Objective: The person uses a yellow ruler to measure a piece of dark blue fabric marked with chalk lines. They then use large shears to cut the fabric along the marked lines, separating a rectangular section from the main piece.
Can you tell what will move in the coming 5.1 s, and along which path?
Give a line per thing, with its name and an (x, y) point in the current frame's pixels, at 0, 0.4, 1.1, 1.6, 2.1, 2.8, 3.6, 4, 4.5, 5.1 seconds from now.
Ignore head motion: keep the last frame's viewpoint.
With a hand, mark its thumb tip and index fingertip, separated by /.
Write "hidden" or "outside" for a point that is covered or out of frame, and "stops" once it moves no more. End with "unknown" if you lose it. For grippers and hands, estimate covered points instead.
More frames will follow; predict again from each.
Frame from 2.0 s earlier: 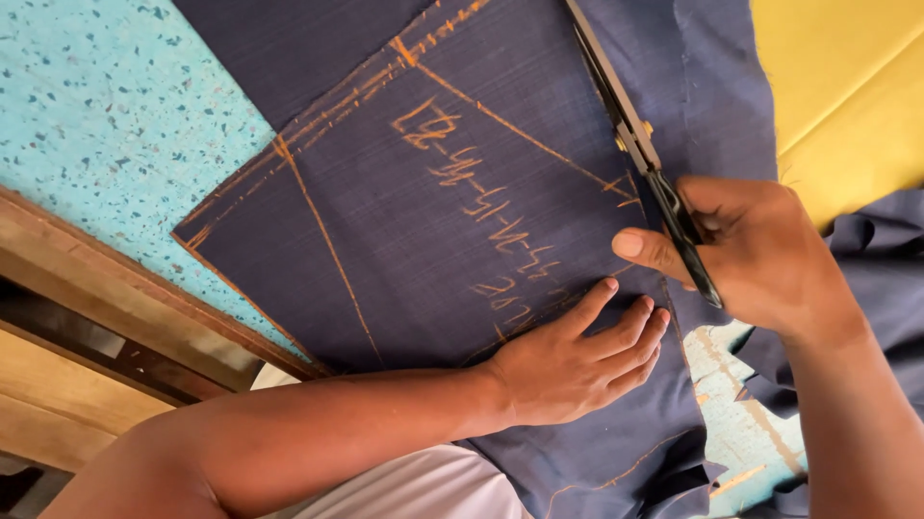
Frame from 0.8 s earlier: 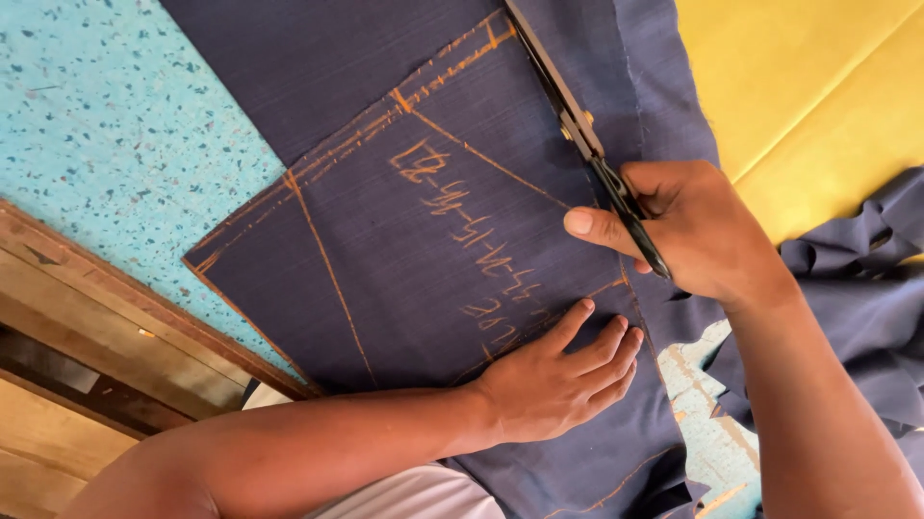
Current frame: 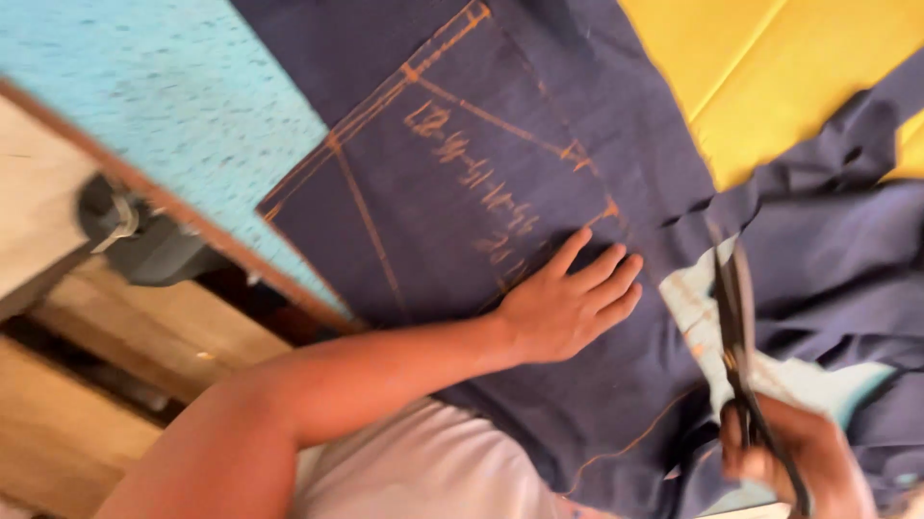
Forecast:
large black-handled tailor shears: (736, 368) (655, 495) outside (224, 288) (224, 203) (247, 192) (255, 180) (266, 160) (285, 142) (300, 123)
left hand: (607, 319)/(637, 289) (613, 325)/(636, 299) (608, 349)/(640, 318) (275, 80)/(276, 80) (294, 77)/(281, 75) (300, 68)/(284, 79) (279, 41)/(276, 74) (270, 35)/(274, 71) stops
right hand: (744, 460)/(731, 460) outside outside (144, 343)/(153, 394) (142, 223)/(136, 275) (165, 201)/(158, 243) (177, 191)/(164, 240) (194, 172)/(178, 224) (220, 151)/(202, 211) (237, 131)/(225, 189)

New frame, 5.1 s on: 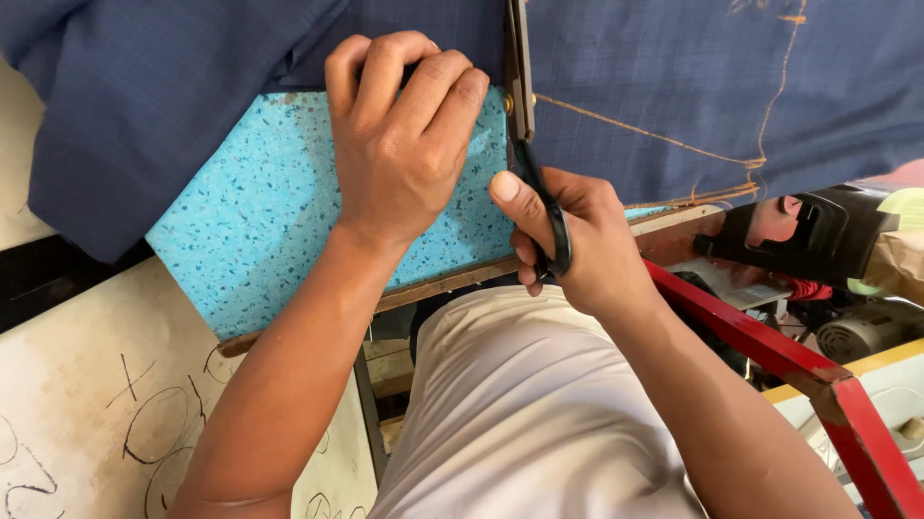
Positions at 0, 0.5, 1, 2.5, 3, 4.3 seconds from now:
large black-handled tailor shears: (521, 110) (518, 70) (512, 30) outside outside (722, 242)
left hand: (443, 57)/(466, 87) (446, 54)/(466, 84) (444, 60)/(460, 93) (455, 69)/(463, 92) (479, 78)/(471, 92) unknown
right hand: (495, 179)/(529, 230) (493, 134)/(528, 199) (488, 94)/(523, 172) outside/(515, 72) outside/(514, 69) (720, 311)/(704, 330)

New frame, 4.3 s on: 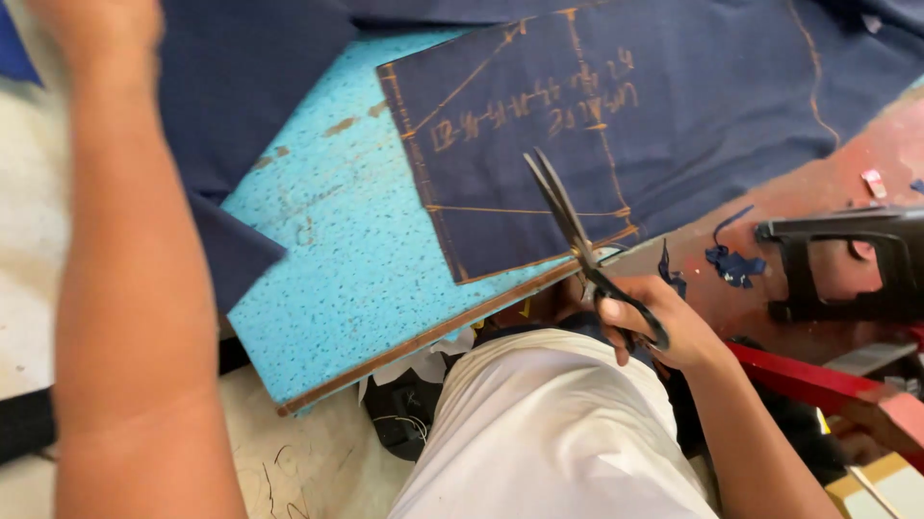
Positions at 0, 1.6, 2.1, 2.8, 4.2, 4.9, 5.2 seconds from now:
large black-handled tailor shears: (585, 257) (918, 40) (910, 21) outside (727, 237) (706, 214) (701, 212)
chalk-marked navy fabric piece: (635, 123) (645, 105) (603, 124) (855, 15) (780, 145) stops
small plain navy fabric panel: hidden hidden hidden (548, 98) (530, 126) (502, 118) (502, 118)
right hand: (598, 303)/(609, 327) outside outside outside (747, 285)/(767, 314) (682, 256)/(750, 271) (682, 257)/(755, 273)

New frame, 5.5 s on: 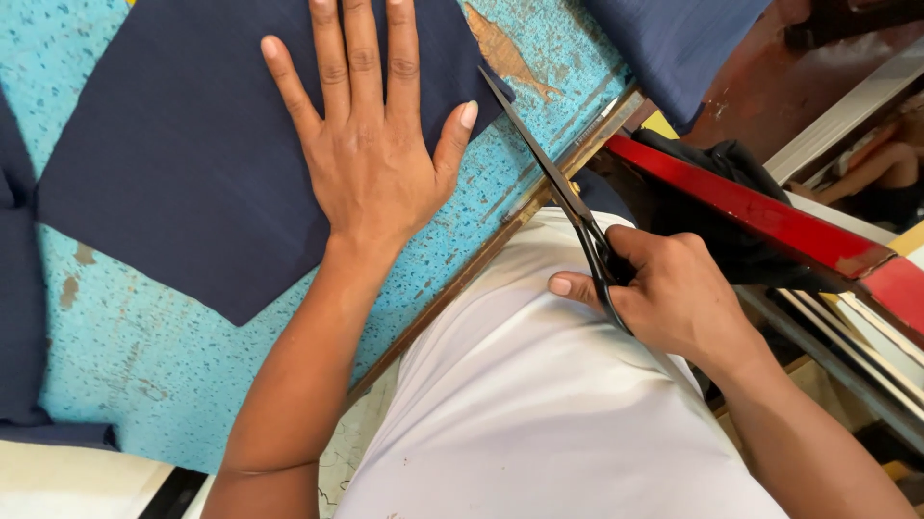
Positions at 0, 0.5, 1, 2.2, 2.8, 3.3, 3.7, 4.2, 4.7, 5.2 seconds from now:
large black-handled tailor shears: (570, 199) (551, 176) (542, 165) (516, 112) (499, 84) (479, 54) (472, 40) (454, 14) outside outside
thin navy fabric strip: hidden hidden (475, 6) (475, 6) (475, 6) (475, 6) (475, 6) (475, 6) (475, 6) outside
left hand: (478, 96)/outside (475, 94)/outside (473, 92)/outside (470, 92)/outside (467, 90)/outside (468, 88)/outside (467, 84)/outside (464, 84)/outside (443, 85)/outside (466, 88)/outside
right hand: (554, 282)/(636, 289) (532, 265)/(621, 263) (519, 259)/(611, 254) (491, 213)/(591, 213) (473, 190)/(579, 191) (454, 169)/(573, 165) (446, 161)/(561, 158) (430, 132)/(497, 131) (413, 100)/(461, 77) (457, 51)/(578, 70)

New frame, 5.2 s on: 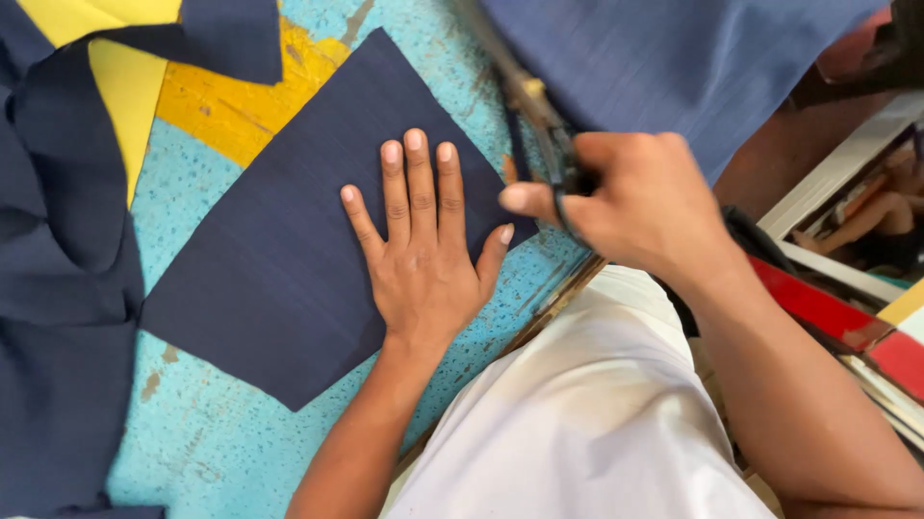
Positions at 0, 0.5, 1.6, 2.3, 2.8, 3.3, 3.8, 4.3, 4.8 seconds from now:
large black-handled tailor shears: (534, 101) (589, 177) (601, 167) (599, 171) (602, 166) (598, 163) (580, 146) (549, 135) (545, 131)
small plain navy fabric panel: (335, 231) (336, 240) (341, 264) (325, 261) stops
thin navy fabric strip: (513, 123) (505, 80) stops
left hand: (511, 221)/(445, 147) (515, 228)/(450, 151) (445, 168)/(347, 118) (162, 343)/(125, 361) (158, 328)/(102, 334) (143, 325)/(85, 337) (426, 152)/(392, 118) (442, 138)/(401, 113) (441, 138)/(400, 113)
right hand: (505, 196)/(603, 208) (594, 266)/(678, 254) (625, 245)/(712, 213) (624, 250)/(718, 205) (640, 240)/(706, 236) (635, 244)/(720, 208) (607, 239)/(703, 184) (574, 227)/(673, 167) (571, 219)/(670, 158)

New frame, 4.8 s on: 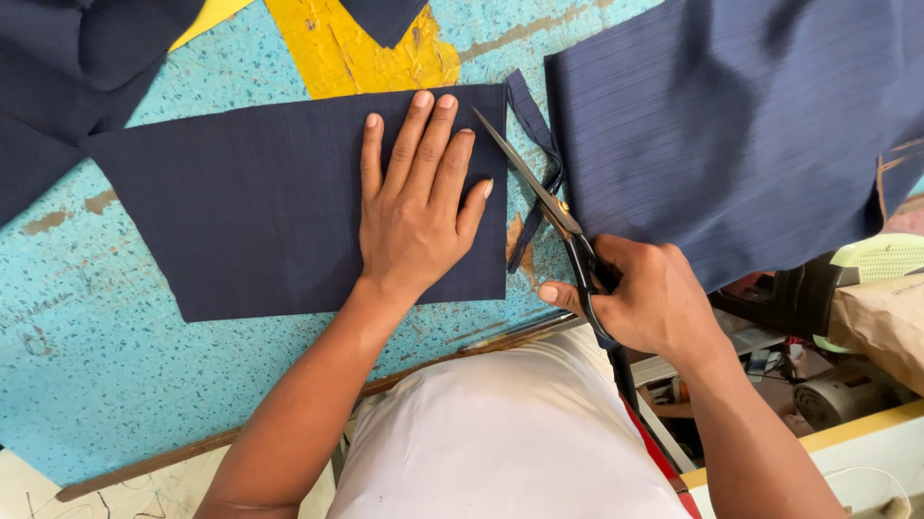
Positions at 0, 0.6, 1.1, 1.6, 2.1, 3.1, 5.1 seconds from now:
large black-handled tailor shears: (560, 215) (565, 216) (546, 198) (535, 184) (567, 168) (617, 345) (235, 337)
thin navy fabric strip: (552, 156) (552, 156) (552, 156) (552, 156) (552, 156) (257, 45) hidden
small triangular navy fabric scrap: hidden hidden hidden (494, 102) (527, 48) (468, 86) (468, 86)
left hand: (490, 173)/(470, 134) (491, 172)/(470, 133) (493, 171)/(473, 129) (498, 173)/(474, 130) (496, 175)/(476, 130) (232, 23)/(215, 50) outside
right hand: (542, 290)/(633, 287) (551, 289)/(637, 290) (524, 276)/(615, 276) (510, 262)/(602, 264) (535, 256)/(632, 263) (579, 416)/(620, 413) (255, 399)/(299, 380)

